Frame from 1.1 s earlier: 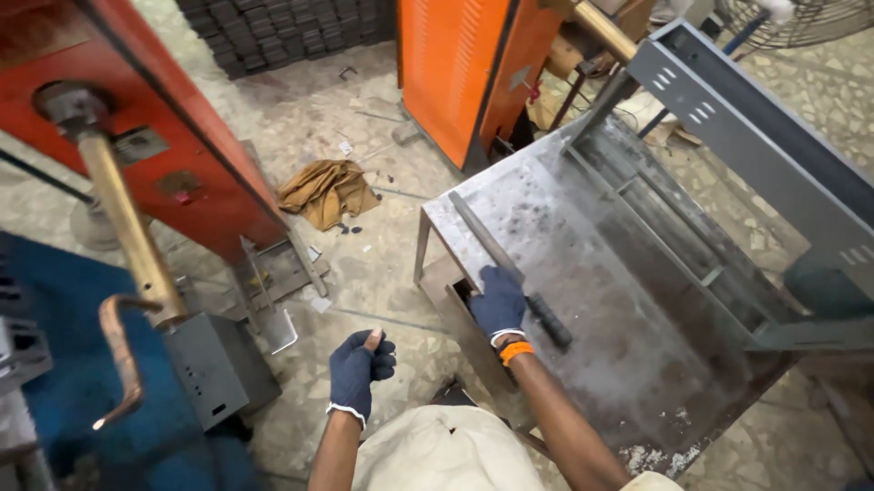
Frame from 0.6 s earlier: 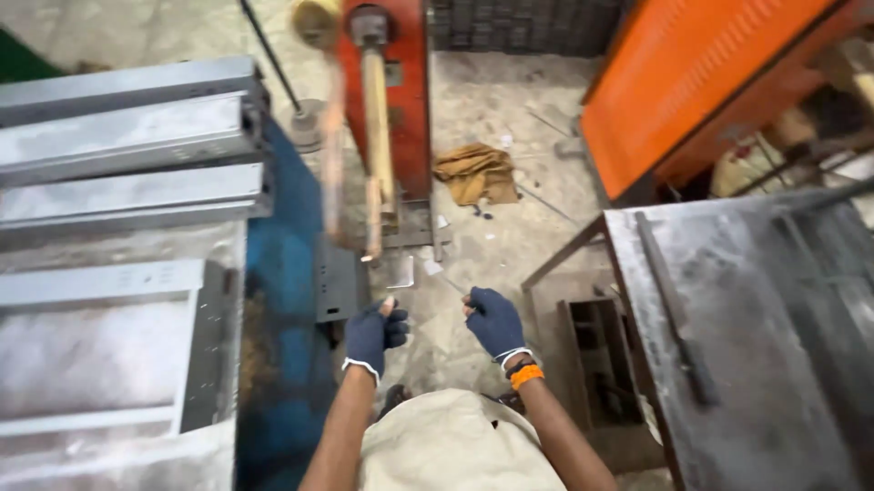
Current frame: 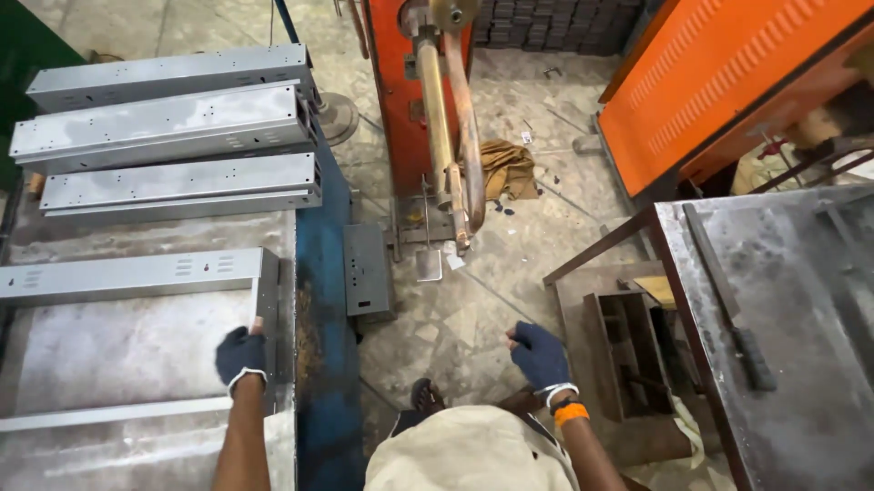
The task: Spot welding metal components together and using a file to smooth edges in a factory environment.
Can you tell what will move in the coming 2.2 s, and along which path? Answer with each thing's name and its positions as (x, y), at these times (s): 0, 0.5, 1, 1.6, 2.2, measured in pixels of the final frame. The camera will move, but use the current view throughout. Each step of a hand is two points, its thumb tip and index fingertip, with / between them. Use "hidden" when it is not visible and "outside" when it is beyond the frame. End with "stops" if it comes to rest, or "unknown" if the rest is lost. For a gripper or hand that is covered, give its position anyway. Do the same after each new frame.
grey rectangular sheet-metal frame: (134, 338) (175, 355) (441, 370) (841, 429) (771, 452)
left hand: (260, 324)/(246, 331) (321, 351)/(308, 347) (541, 369)/(531, 363) (647, 381)/(625, 364) (629, 433)/(610, 417)
right hand: (509, 343)/(513, 332) (520, 361)/(520, 344) (535, 329)/(513, 336) (660, 330)/(627, 304) (615, 348)/(581, 332)

